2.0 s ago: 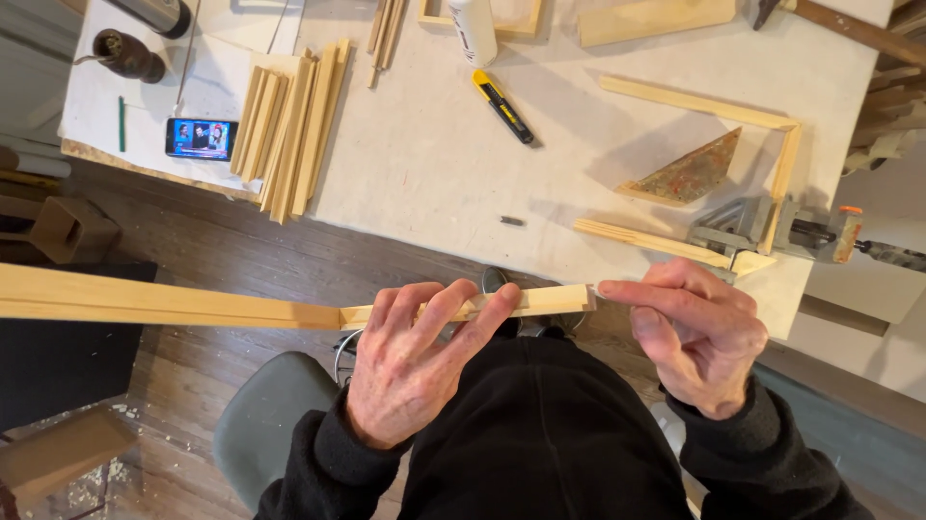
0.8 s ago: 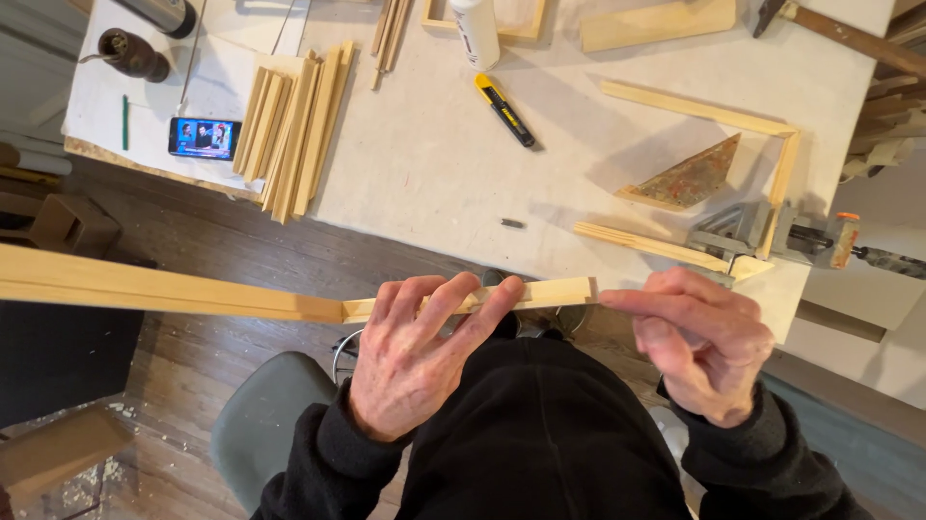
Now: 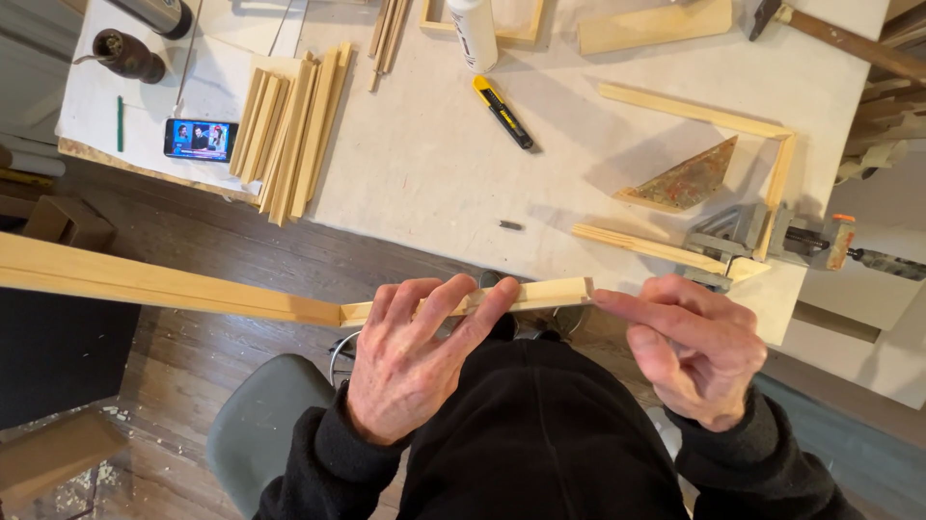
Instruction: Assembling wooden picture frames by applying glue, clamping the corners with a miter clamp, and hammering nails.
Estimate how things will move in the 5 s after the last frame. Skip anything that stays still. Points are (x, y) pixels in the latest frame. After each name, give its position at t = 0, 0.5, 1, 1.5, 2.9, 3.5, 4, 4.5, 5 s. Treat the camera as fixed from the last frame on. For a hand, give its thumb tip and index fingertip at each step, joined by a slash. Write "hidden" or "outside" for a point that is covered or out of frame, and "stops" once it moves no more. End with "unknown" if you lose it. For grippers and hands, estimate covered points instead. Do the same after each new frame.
L-shaped wooden frame half: (326, 313) (328, 307) (332, 304) (340, 285) (573, 228) (552, 232) (566, 229) stops
left hand: (464, 324)/(510, 276) (461, 322)/(508, 276) (463, 320)/(517, 273) (466, 300)/(522, 269) (582, 124)/(611, 100) (562, 155)/(568, 146) (619, 161)/(628, 129) (647, 237)/(698, 163) (579, 183)/(639, 126)
right hand: (636, 319)/(618, 288) (640, 311)/(618, 279) (647, 307)/(628, 282) (922, 355)/(844, 318) (785, 423)/(779, 403) (787, 439)/(783, 417) (770, 361)/(712, 320) (639, 299)/(658, 214) (601, 343)/(625, 256)

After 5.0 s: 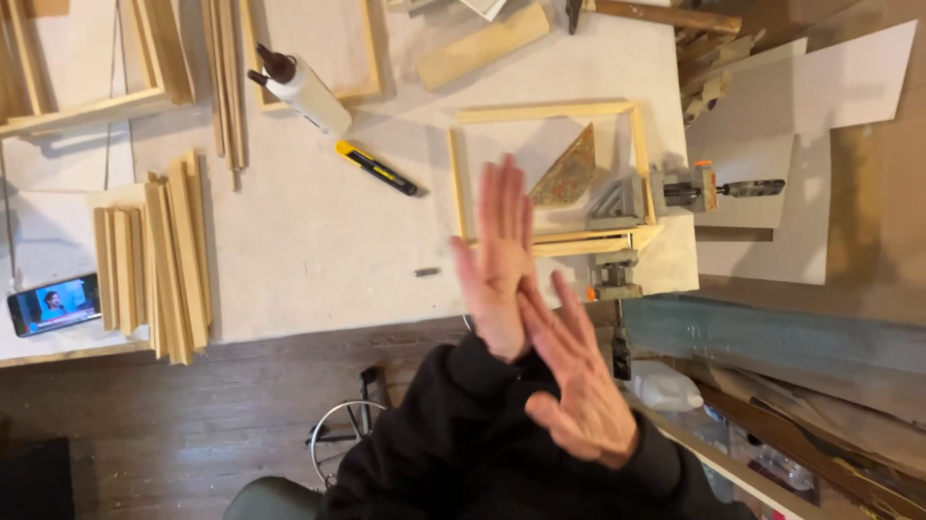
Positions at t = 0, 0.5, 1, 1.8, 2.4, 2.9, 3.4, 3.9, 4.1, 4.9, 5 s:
L-shaped wooden frame half: (590, 108) (590, 108) (590, 108) (611, 86) (635, 67) stops
rusty triangular plate: (570, 173) (570, 173) (578, 166) (640, 179) (638, 188) (617, 204) (618, 196) (617, 182) (614, 186) (617, 179) (619, 175)
left hand: (448, 243)/(485, 160) (570, 193)/(582, 159) (560, 177)/(561, 153) (620, 184)/(625, 152) (579, 245)/(573, 198) (529, 259)/(554, 229) (559, 256)/(592, 235) (594, 252)/(623, 229) stops
right hand: (530, 394)/(525, 284) (662, 312)/(658, 283) (656, 151)/(665, 117) (645, 145)/(657, 100) (655, 204)/(628, 163) (630, 215)/(598, 184) (628, 215)/(608, 175) (668, 195)/(677, 161) (636, 327)/(650, 300) (618, 355)/(604, 347) (618, 344)/(597, 339)

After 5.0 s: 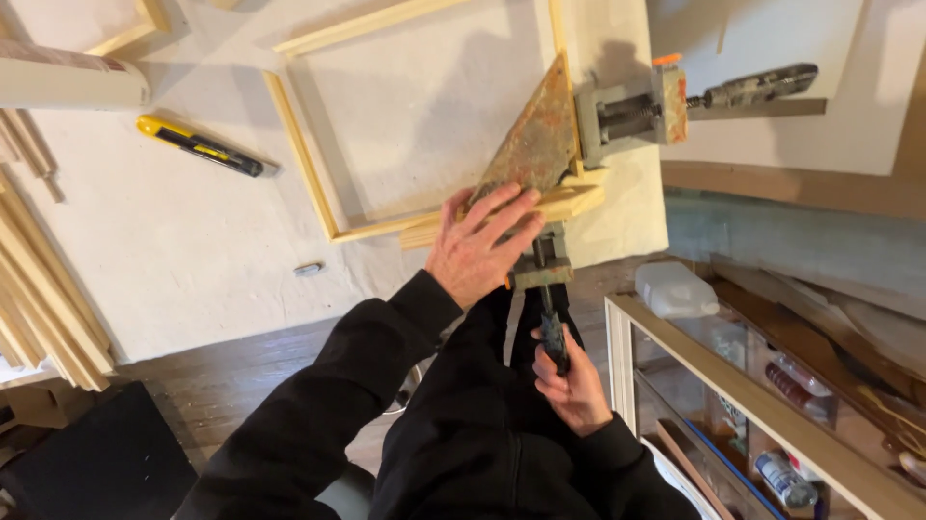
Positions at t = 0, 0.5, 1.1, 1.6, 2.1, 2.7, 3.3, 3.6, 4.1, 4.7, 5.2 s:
rusty triangular plate: (537, 140) (538, 147) (539, 154) (559, 144) (556, 129) (550, 127) (558, 128) (554, 122) (553, 124) (549, 123) (539, 128)
black clamp screw handle: (762, 87) (762, 87) (762, 87) (762, 87) (762, 87) (762, 87) (762, 87) (771, 100) (758, 104) (756, 101) (731, 105)
left hand: (502, 253)/(536, 220) (503, 254)/(534, 223) (513, 254)/(538, 224) (559, 244)/(582, 202) (568, 237)/(589, 179) (572, 232)/(589, 177) (573, 229)/(589, 176) (576, 226)/(591, 177) (575, 228)/(589, 177) (570, 229)/(585, 178) (564, 228)/(575, 183)
right hand: (561, 339)/(537, 334) (569, 345)/(548, 329) (569, 331)/(535, 341) (641, 50)/outside outside (691, 64)/outside (773, 102)/(773, 92) (778, 95)/(766, 98) (760, 86)/(750, 91) (733, 75)/(732, 109) (719, 112)/(742, 108)

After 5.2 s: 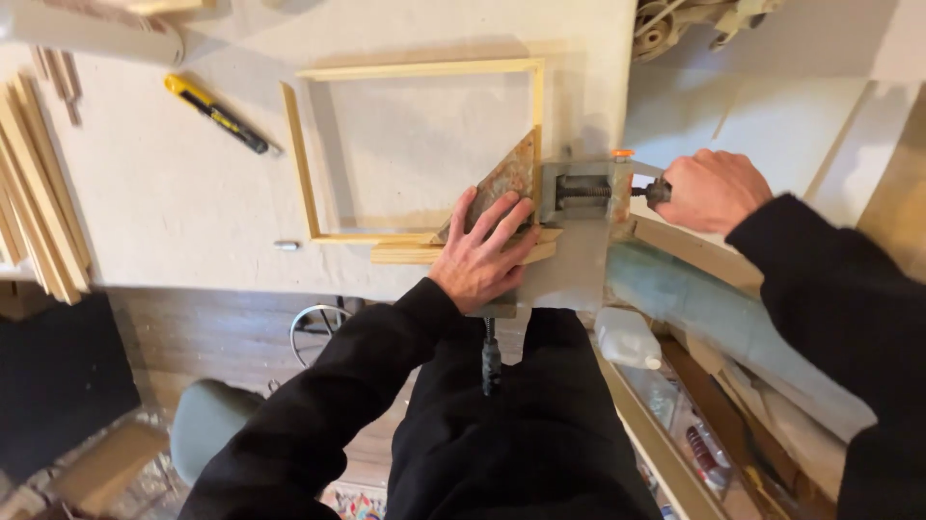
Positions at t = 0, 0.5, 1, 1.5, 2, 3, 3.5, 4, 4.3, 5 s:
L-shaped wooden frame half: (350, 238) (350, 238) (350, 238) (350, 238) (311, 205) (345, 246) (345, 245) (347, 245) (349, 245) (376, 262)
rusty triangular plate: (511, 179) (517, 169) (520, 166) (509, 201) stops
black clamp screw handle: (491, 367) (494, 359) (501, 360) hidden hidden (528, 392) stops
left hand: (517, 269)/(532, 233) (521, 258)/(535, 218) (520, 258)/(536, 221) (469, 242)/(488, 188) (411, 242)/(437, 226) (409, 244)/(432, 230) (409, 245)/(431, 226) (406, 243)/(429, 226) (406, 241)/(429, 222) (475, 268)/(528, 256)
right hand: (666, 195)/(686, 196) (530, 348)/(496, 338) (490, 346)/(511, 346) (466, 280)/(537, 250) (475, 280)/(537, 254) (477, 289)/(535, 259) (478, 292)/(535, 265) (538, 262)/(571, 261) (544, 256)/(557, 261) (544, 256)/(555, 262)

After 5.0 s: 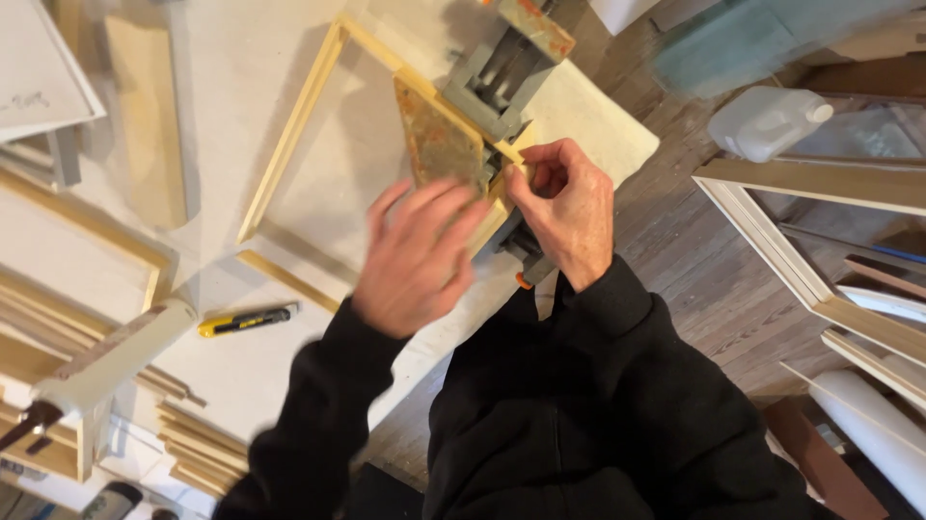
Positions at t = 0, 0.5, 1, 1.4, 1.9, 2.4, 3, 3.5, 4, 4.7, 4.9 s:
rusty triangular plate: (440, 150) (429, 122) (426, 130) (426, 134) (426, 132) (424, 133) (426, 132) (408, 126) (424, 196) stops
black clamp screw handle: (623, 296) (623, 296) (623, 296) (623, 296) (623, 296) (615, 294) (603, 297) (579, 298) (582, 325) stops
left hand: (460, 248)/(478, 196) (498, 228)/(518, 159) (495, 228)/(494, 185) (496, 232)/(500, 179) (496, 232)/(505, 174) (498, 231)/(507, 173) (496, 233)/(504, 175) (514, 200)/(513, 148) (534, 222)/(466, 145) (372, 505)/(353, 432) outside/(331, 490)
right hand: (512, 170)/(531, 162) (513, 174)/(532, 166) (511, 170)/(526, 166) (527, 172)/(527, 166) (622, 245)/(633, 212) (611, 294)/(611, 281) (577, 295)/(604, 285) (554, 309)/(575, 293) (657, 276)/(605, 226) outside/(415, 502) outside

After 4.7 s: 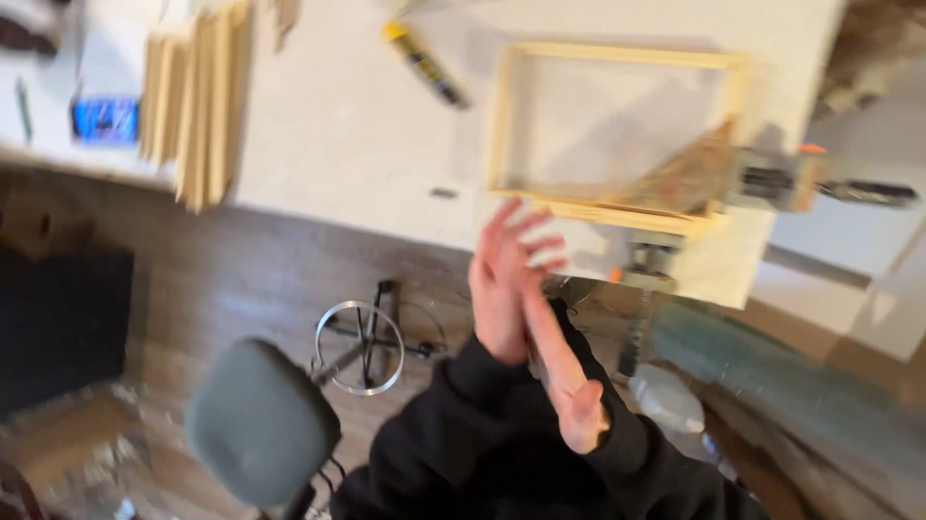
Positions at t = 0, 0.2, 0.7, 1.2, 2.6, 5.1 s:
small strip of nails: (443, 192) (443, 192) (443, 192) (493, 223) (533, 313) (512, 226)
left hand: (510, 239)/(514, 194) (415, 251)/(459, 192) (519, 327)/(534, 279) (492, 234)/(494, 224) (532, 310)/(544, 311) (746, 256)/(747, 249)
right hand: (611, 395)/(532, 280) (520, 408)/(473, 302) (504, 188)/(514, 134) (526, 270)/(521, 256) (550, 323)/(555, 311) outside

